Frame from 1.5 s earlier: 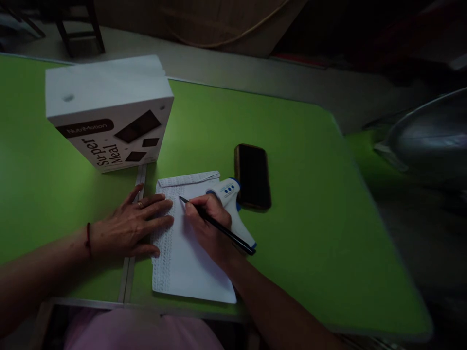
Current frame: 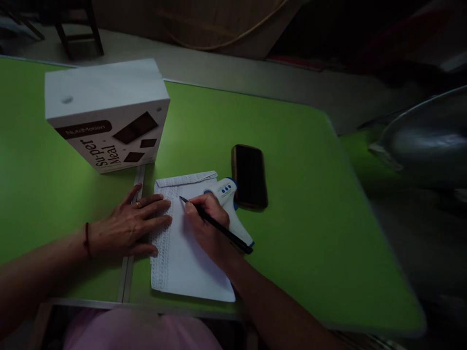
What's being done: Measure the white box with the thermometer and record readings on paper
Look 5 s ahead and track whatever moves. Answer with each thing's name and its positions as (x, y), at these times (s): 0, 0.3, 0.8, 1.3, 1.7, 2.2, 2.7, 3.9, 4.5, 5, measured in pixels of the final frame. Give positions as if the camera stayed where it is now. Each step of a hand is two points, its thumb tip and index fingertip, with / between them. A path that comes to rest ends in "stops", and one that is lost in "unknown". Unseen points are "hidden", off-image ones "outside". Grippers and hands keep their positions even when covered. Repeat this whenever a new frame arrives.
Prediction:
white Super Meal box: (111, 117) (111, 117) (111, 117) (111, 117) (111, 117) (111, 117) (112, 124) (157, 186) stops
white and blue infrared thermometer: (229, 205) (229, 205) (229, 205) (229, 205) (229, 205) (229, 205) (229, 205) (225, 192) (201, 207) (195, 211)
black pen: (217, 225) (219, 226) (218, 225) (218, 227) (217, 230) (187, 248) (191, 242) (178, 245) stops
right hand: (189, 203)/(190, 208) (190, 204)/(191, 208) (189, 204)/(190, 208) (190, 204)/(192, 209) (191, 205)/(192, 210) (194, 235)/(183, 223) (185, 257)/(186, 252) (215, 200)/(222, 193) (196, 233)/(189, 224) (189, 231)/(180, 232)

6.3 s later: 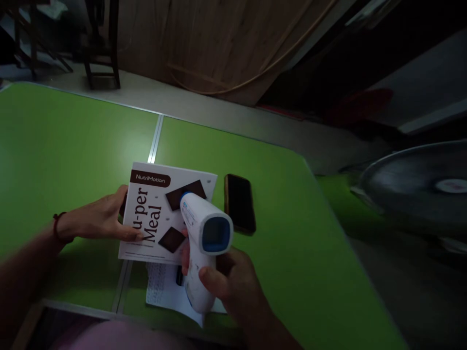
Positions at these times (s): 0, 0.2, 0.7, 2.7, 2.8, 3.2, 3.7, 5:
white Super Meal box: (167, 214) (167, 213) (168, 213) (132, 157) stops
white and blue infrared thermometer: (202, 244) (202, 244) (229, 254) (222, 226) stops
black pen: (180, 274) (180, 274) (180, 274) (205, 234) (211, 242) (222, 248) (213, 251) (220, 252)
left hand: (144, 239)/(145, 207) (143, 239)/(145, 208) (143, 239)/(145, 215) (140, 202)/(130, 169) (153, 228)/(155, 210) (169, 287)/(176, 255) stops
right hand: (192, 265)/(181, 256) (191, 266)/(181, 257) (216, 278)/(206, 252) (198, 242)/(194, 219) (198, 241)/(207, 230) (211, 234)/(194, 216) (184, 231)/(181, 229) (187, 233)/(189, 233)

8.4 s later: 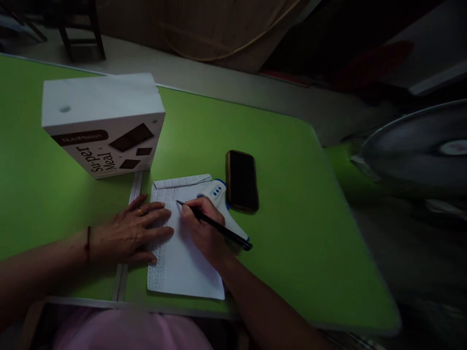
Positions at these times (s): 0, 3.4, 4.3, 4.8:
white Super Meal box: (107, 125) (146, 207) (148, 205) (149, 205)
white and blue infrared thermometer: (220, 203) (238, 221) (195, 231) (199, 228)
black pen: (215, 225) (185, 263) stops
left hand: (160, 265)/(171, 235) (131, 224)/(136, 197) stops
right hand: (186, 206)/(186, 211) (221, 236)/(202, 221) (185, 249)/(181, 247) (187, 246)/(180, 247)

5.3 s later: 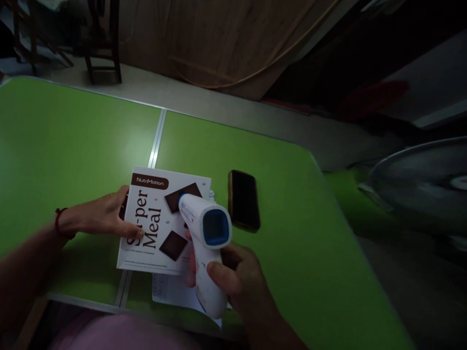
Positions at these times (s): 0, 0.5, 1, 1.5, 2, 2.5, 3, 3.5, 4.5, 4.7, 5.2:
white Super Meal box: (165, 221) (165, 220) (165, 221) (165, 220) (165, 219) (165, 219) (132, 154) (129, 149) stops
white and blue infrared thermometer: (207, 247) (208, 247) (216, 246) (222, 228) (221, 228) (215, 220) (227, 221) stops
black pen: (194, 280) (194, 280) (194, 280) (194, 280) (194, 280) (194, 280) (195, 248) (236, 252) (224, 243) stops
left hand: (146, 238)/(148, 209) (146, 237)/(147, 210) (147, 237)/(150, 211) (146, 236)/(151, 209) (146, 236)/(151, 207) (145, 234)/(148, 209) (126, 186)/(124, 164) (173, 247)/(174, 225) (169, 285)/(181, 248) stops
right hand: (198, 261)/(191, 262) (203, 271)/(183, 254) (221, 270)/(195, 251) (213, 230)/(214, 217) (209, 228)/(209, 223) (203, 229)/(222, 232) (195, 234)/(188, 224) (214, 238)/(223, 220) (197, 225)/(194, 227) stops

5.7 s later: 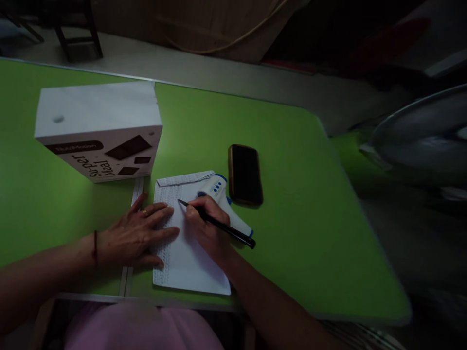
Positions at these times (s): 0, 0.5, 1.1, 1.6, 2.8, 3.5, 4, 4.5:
white Super Meal box: (103, 132) (103, 132) (103, 132) (103, 132) (103, 132) (103, 132) (111, 150) (157, 203)
white and blue infrared thermometer: (221, 201) (221, 201) (221, 201) (221, 201) (221, 201) (221, 201) (221, 201) (214, 194)
black pen: (217, 224) (217, 223) (218, 224) (221, 224) (220, 228) (189, 244) (198, 241) (199, 268)
left hand: (166, 269)/(177, 232) (166, 269)/(177, 232) (166, 269)/(176, 232) (167, 270)/(176, 232) (167, 269)/(176, 232) (113, 181)/(93, 135) (108, 177)/(112, 155) (137, 214)/(148, 185)
right hand: (191, 206)/(189, 210) (191, 207)/(190, 212) (191, 208)/(191, 212) (194, 206)/(193, 211) (195, 207)/(194, 213) (182, 242)/(184, 230) (189, 240)/(189, 234) (210, 211)/(212, 200)

